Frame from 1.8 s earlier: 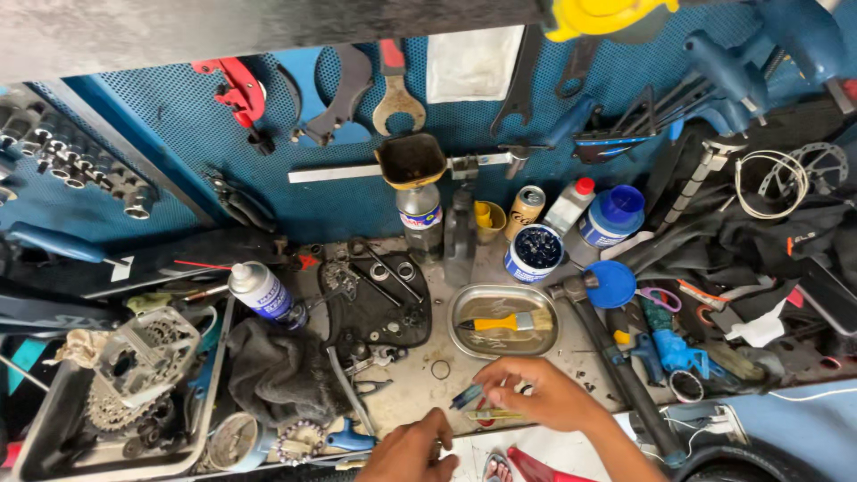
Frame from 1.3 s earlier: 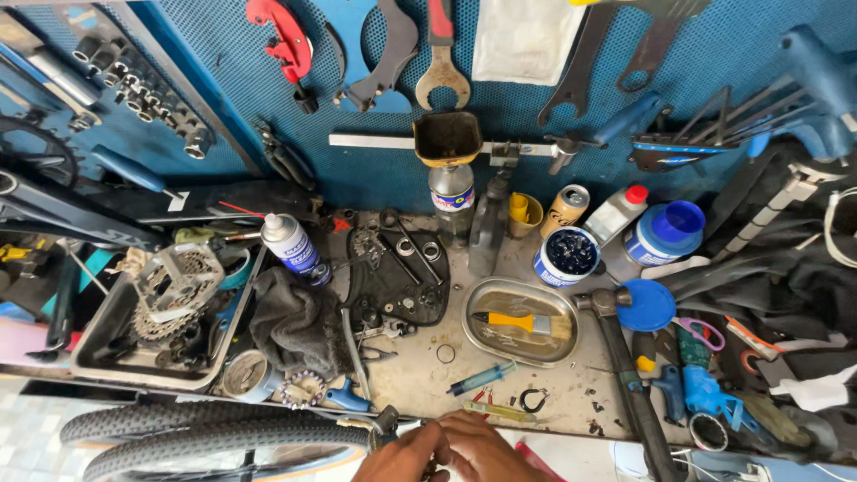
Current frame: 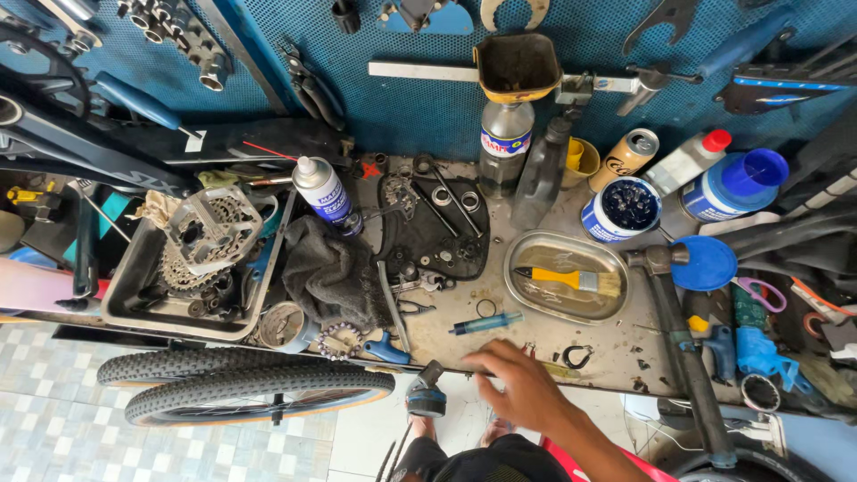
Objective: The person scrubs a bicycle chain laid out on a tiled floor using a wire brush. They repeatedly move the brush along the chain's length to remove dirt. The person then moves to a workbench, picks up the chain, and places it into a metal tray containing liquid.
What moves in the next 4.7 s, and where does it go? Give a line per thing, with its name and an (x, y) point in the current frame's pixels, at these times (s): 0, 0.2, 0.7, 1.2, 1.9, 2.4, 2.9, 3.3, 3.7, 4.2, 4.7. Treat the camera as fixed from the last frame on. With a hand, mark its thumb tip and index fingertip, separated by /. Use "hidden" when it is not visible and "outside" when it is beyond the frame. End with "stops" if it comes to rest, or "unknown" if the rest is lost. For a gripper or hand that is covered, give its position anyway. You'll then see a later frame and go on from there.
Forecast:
bicycle chain: hidden (419, 463) (526, 472) (628, 356) (574, 306) (658, 315) (708, 265) (725, 278) (594, 299) (625, 277) (477, 411)
left hand: outside/(435, 460) outside/(451, 454) outside/(538, 444) (540, 408)/(535, 386) (517, 319)/(514, 304) (498, 363)/(494, 357) (478, 360)/(470, 361) (468, 328)/(462, 327) (345, 266)/(348, 260) (379, 340)/(378, 336) (381, 339)/(379, 329)
right hand: (479, 380)/(468, 364) (463, 445)/(436, 427) (598, 474)/(568, 428) (771, 345)/(729, 327) (629, 334)/(618, 315) (771, 303)/(769, 277) outside outside (820, 323)/(807, 292) outside (580, 396)/(591, 372)

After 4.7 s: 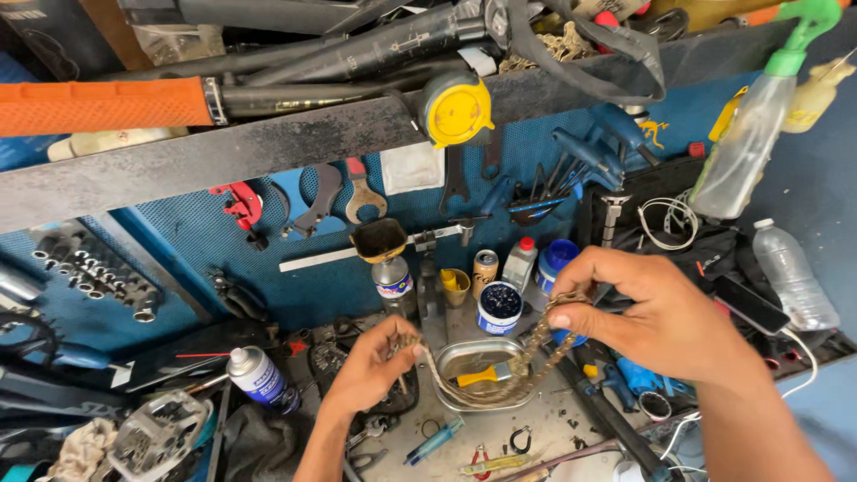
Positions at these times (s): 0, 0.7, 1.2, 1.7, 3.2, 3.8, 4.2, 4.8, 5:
bicycle chain: (502, 382) (472, 342) (508, 322) (498, 296) (525, 289) (464, 263) (479, 275) (468, 278) (484, 292)
yellow-handled paintbrush: (485, 375) (485, 375) (485, 375) (485, 375) (485, 375) (485, 375) (485, 375) (500, 147) (530, 162)
oval metal tray: (482, 375) (482, 375) (482, 375) (482, 375) (482, 375) (542, 279) (520, 317) (512, 343) (512, 343)
left hand: (420, 351)/(418, 343) (463, 298)/(461, 290) (489, 349)/(490, 331) (490, 301)/(488, 283) (522, 274)/(524, 272) (451, 246)/(454, 246) (465, 255)/(470, 256) (452, 260)/(456, 260) (463, 266)/(454, 267)
right hand: (565, 325)/(569, 307) (469, 354)/(468, 342) (504, 323)/(514, 314) (517, 309)/(533, 291) (562, 334)/(561, 323) (557, 342)/(552, 335) (529, 348)/(526, 342) (542, 286)/(544, 273) (578, 284)/(581, 276)

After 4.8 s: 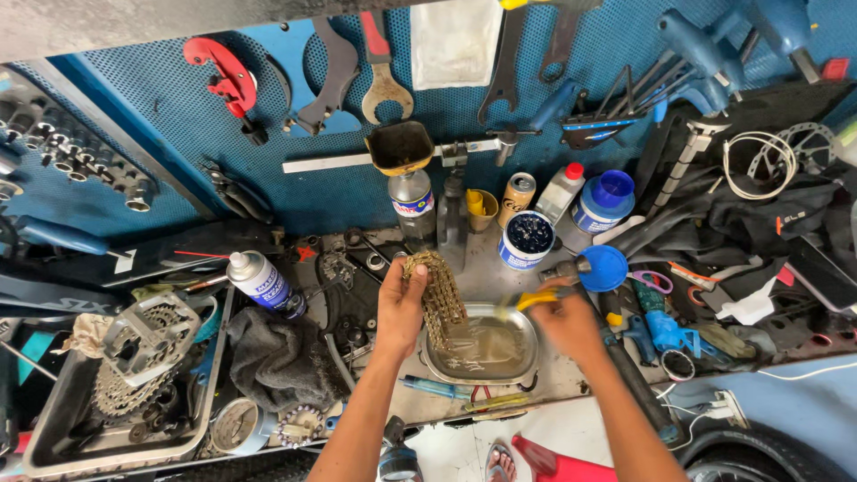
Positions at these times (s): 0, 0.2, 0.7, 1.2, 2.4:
bicycle chain: (441, 299) (460, 305) (487, 329) (509, 338) (499, 329)
yellow-handled paintbrush: (533, 300) (580, 293) (595, 292) (602, 287) (562, 268)
left hand: (423, 270)/(428, 268) (439, 270)/(427, 262) (458, 316)/(448, 317) (478, 333)/(483, 324) (481, 308)/(485, 295)
right hand: (534, 304)/(540, 286) (580, 307)/(586, 296) (582, 320)/(589, 308) (589, 325)/(600, 312) (526, 334)/(522, 323)

